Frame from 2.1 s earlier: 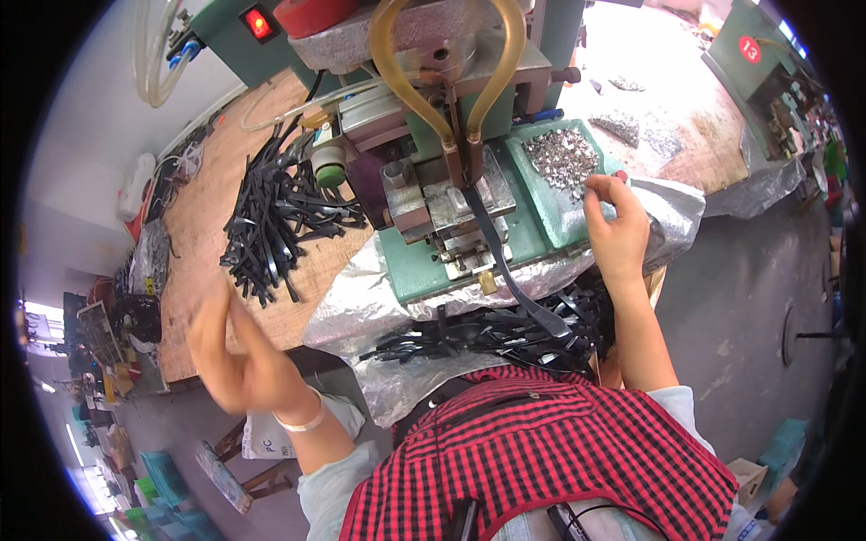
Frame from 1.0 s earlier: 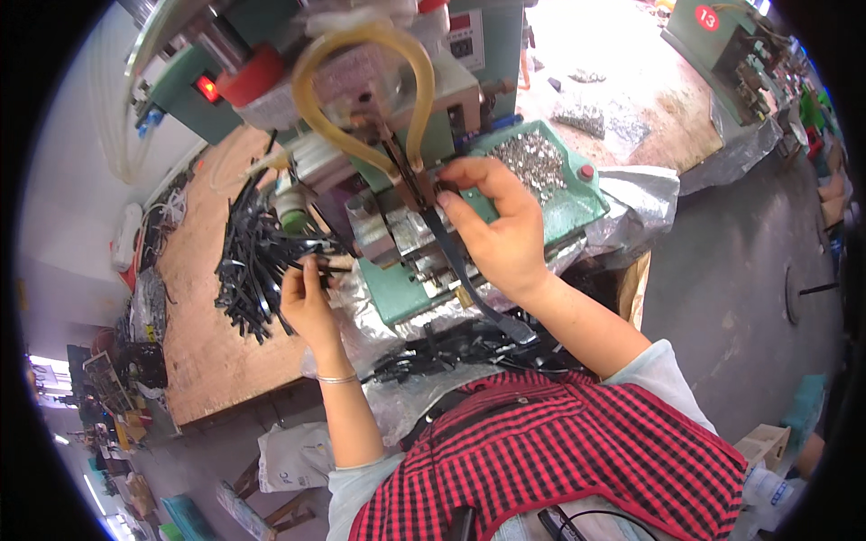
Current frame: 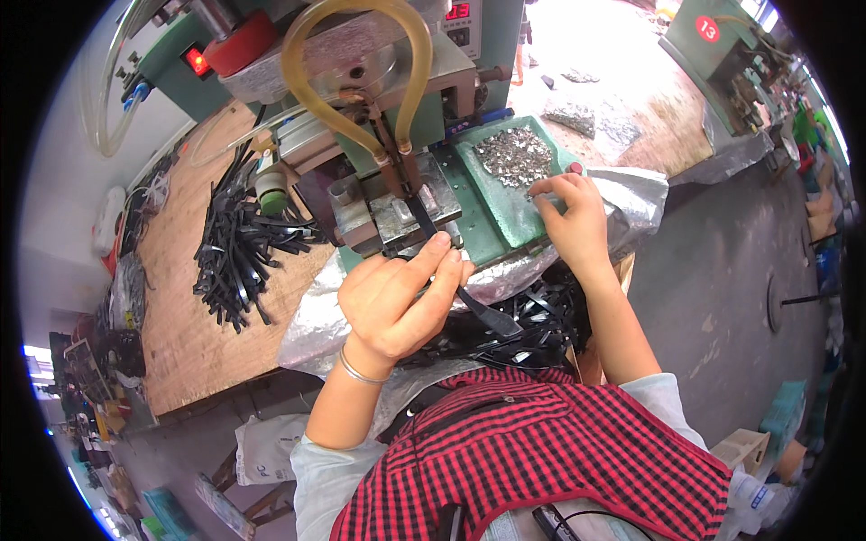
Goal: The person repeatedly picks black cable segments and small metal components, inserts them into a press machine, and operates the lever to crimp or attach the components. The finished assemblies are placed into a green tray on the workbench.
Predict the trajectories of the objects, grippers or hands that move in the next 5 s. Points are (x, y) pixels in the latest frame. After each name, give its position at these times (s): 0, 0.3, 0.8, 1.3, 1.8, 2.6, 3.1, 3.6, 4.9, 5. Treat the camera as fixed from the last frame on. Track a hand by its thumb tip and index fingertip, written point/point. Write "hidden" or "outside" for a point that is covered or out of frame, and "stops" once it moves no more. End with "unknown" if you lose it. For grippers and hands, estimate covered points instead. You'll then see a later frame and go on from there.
black strap: (457, 281) (452, 276) (452, 276) (452, 276) (446, 265) hidden hidden hidden hidden hidden
black strap: hidden hidden hidden (286, 252) (273, 281) (457, 278) (461, 275) (461, 275) hidden hidden
black strap: hidden hidden hidden hidden hidden hidden hidden (265, 245) (458, 269) (460, 273)
left hand: (453, 263)/(457, 256) (425, 321)/(427, 308) (276, 249)/(275, 238) (281, 244)/(279, 246) (280, 271)/(276, 268) (462, 271)/(462, 264) (231, 287)/(221, 278) (258, 241)/(257, 238) (467, 269)/(466, 267) (471, 271)/(464, 268)
right hand: (543, 201)/(540, 193) (540, 194)/(542, 188) (534, 187)/(534, 174) (532, 195)/(529, 182) (421, 187)/(434, 140) (543, 196)/(546, 186) (546, 183)/(543, 169) (592, 219)/(593, 210) (559, 154)/(566, 124) (558, 164)/(561, 137)

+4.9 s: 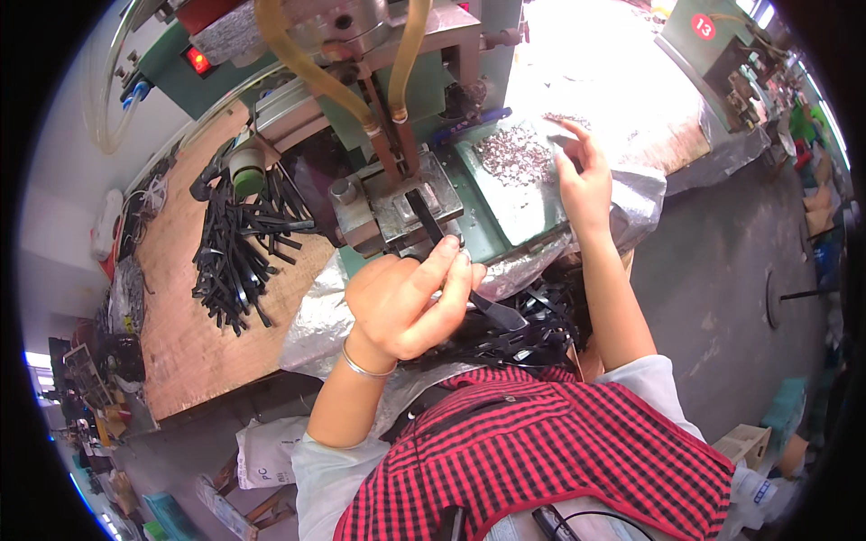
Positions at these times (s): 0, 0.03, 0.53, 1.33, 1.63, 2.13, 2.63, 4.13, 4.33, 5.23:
black strap: hidden hidden hidden (226, 242) (278, 238) (295, 317) (454, 271) (450, 273) (450, 273) hidden
black strap: hidden hidden hidden hidden hidden hidden hidden (255, 257) (289, 260) (456, 277)
left hand: (466, 271)/(465, 268) (470, 272)/(464, 269) (400, 339)/(393, 329) (233, 245)/(225, 233) (276, 243)/(275, 230) (323, 280)/(308, 275) (456, 262)/(462, 256) (263, 252)/(260, 251) (283, 259)/(282, 261) (461, 272)/(460, 268)
right hand: (554, 154)/(560, 125) (554, 164)/(556, 138) (537, 205)/(543, 199) (587, 215)/(589, 207) (478, 185)/(473, 175) (423, 202)/(431, 148) (547, 179)/(546, 157) (491, 191)/(488, 176) (426, 190)/(438, 157) (551, 180)/(550, 161)

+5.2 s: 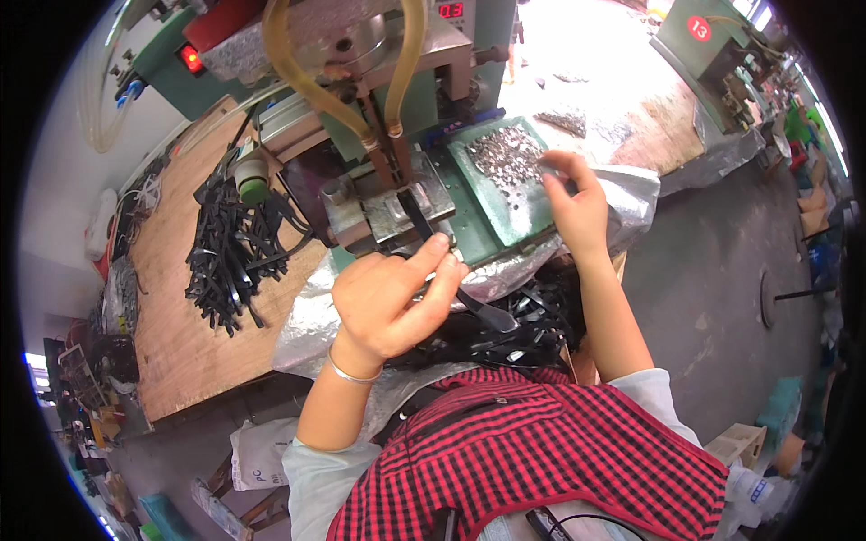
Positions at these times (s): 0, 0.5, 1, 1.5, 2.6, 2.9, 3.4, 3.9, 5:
black strap: hidden hidden hidden (261, 247) (444, 271) (442, 272) (442, 272) (442, 272) hidden
black strap: hidden hidden hidden hidden hidden hidden (311, 202) (278, 251) (448, 264)
left hand: (454, 270)/(453, 266) (349, 340)/(348, 332) (277, 257)/(275, 247) (262, 241)/(264, 241) (454, 261)/(450, 256) (431, 313)/(428, 295) (300, 228)/(304, 215) (268, 257)/(265, 255) (454, 268)/(454, 265)
right hand: (546, 178)/(545, 159) (530, 202)/(537, 199) (532, 196)/(533, 185) (491, 192)/(488, 178) (527, 191)/(530, 178) (517, 201)/(522, 196) (539, 184)/(538, 177) (561, 212)/(557, 200) (544, 150)/(551, 118)

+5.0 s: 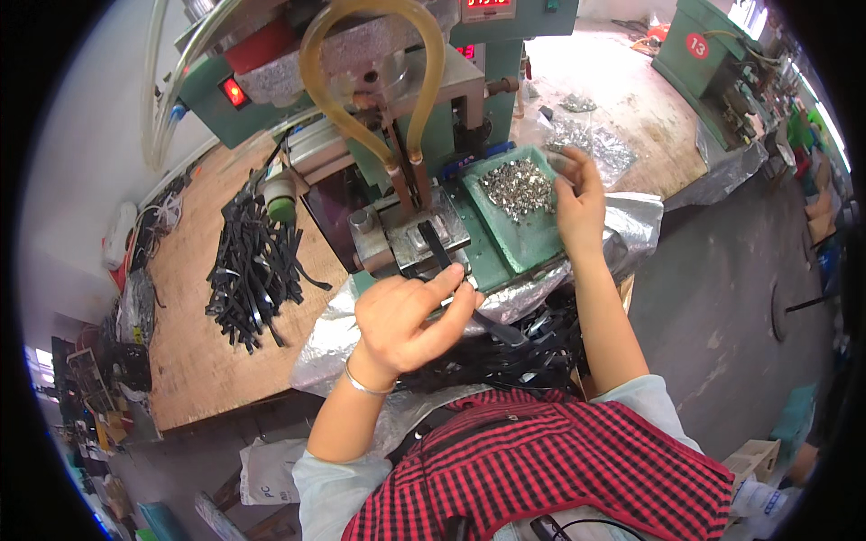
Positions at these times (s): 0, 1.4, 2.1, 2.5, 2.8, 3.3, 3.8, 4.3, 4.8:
black strap: (460, 291) (497, 280) (452, 283) hidden hidden hidden hidden hidden hidden
black strap: hidden (299, 242) (288, 274) (452, 290) (456, 292) (458, 295) (458, 295) (458, 295) (454, 288)
black strap: hidden hidden hidden hidden hidden hidden hidden (260, 278) (286, 282)
left hand: (466, 292)/(466, 289) (325, 256)/(314, 257) (274, 278)/(272, 275) (449, 306)/(459, 299) (456, 301)/(460, 296) (440, 350)/(435, 333) (285, 258)/(268, 263) (265, 272)/(258, 265) (271, 282)/(283, 280)
right hand: (547, 181)/(553, 150) (531, 215)/(531, 206) (423, 221)/(435, 182) (508, 222)/(492, 202) (554, 211)/(544, 191) (530, 217)/(535, 214) (543, 211)/(545, 203) (538, 229)/(535, 218) (426, 218)/(436, 177)

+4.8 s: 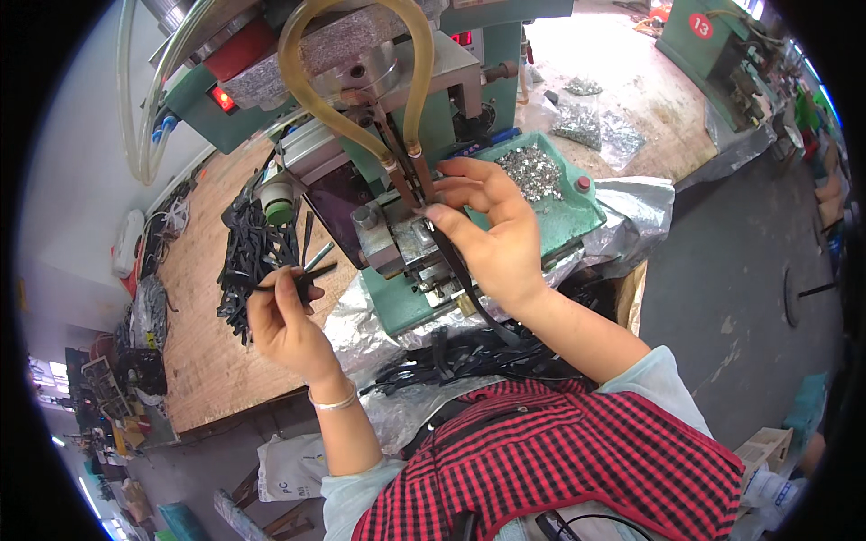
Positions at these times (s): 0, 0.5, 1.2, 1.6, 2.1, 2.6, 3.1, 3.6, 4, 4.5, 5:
black strap: (295, 279) (472, 285) (463, 290) (463, 290) (463, 290) (463, 290) hidden hidden hidden hidden hidden
black strap: hidden hidden hidden hidden (295, 293) (274, 275) (379, 333) (470, 291) stops
left hand: (279, 280)/(292, 277) (478, 280)/(474, 276) (368, 354)/(356, 344) (301, 269)/(297, 263) (283, 286)/(278, 275) (264, 274)/(275, 258) (411, 263)/(401, 258) (471, 271)/(467, 265) (329, 282)/(313, 270) (305, 257)/(300, 260) (264, 282)/(258, 273)
right hand: (434, 210)/(443, 167) (556, 166)/(556, 132) (555, 209)/(559, 205) (555, 204)/(554, 193) (552, 210)/(559, 208) (457, 200)/(454, 185) (446, 237)/(441, 169) (538, 217)/(542, 205) (560, 216)/(562, 208) (584, 227)/(585, 217) (475, 205)/(471, 190)

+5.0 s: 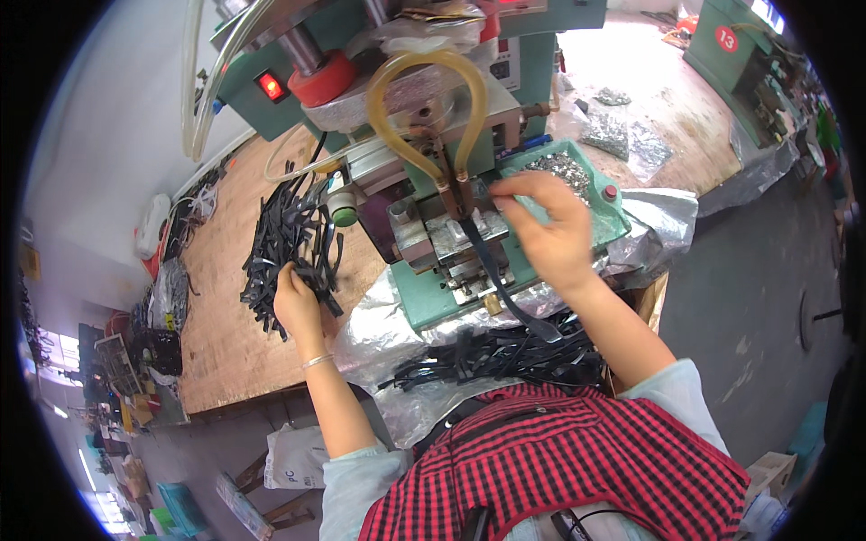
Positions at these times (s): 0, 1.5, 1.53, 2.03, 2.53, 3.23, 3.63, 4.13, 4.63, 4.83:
black strap: (309, 280) (508, 287) (502, 289) (502, 289) (502, 289) hidden hidden hidden hidden hidden
black strap: hidden hidden hidden hidden (315, 249) (367, 331) (501, 289) stops
left hand: (293, 270)/(287, 261) (480, 290)/(491, 272) (483, 301)/(490, 283) (327, 250)/(310, 256) (314, 254)/(311, 251) (387, 303)/(370, 289) (504, 291)/(506, 286) (492, 323)/(493, 304) (333, 257)/(318, 260) (334, 265)/(326, 267)
right hand: (509, 207)/(506, 193) (571, 221)/(577, 215) (569, 220)/(574, 214) (561, 210)/(562, 201) (617, 246)/(618, 235) (470, 233)/(477, 173) (592, 182)/(600, 153) (562, 219)/(563, 214) (562, 202)/(562, 192) (613, 230)/(613, 222)

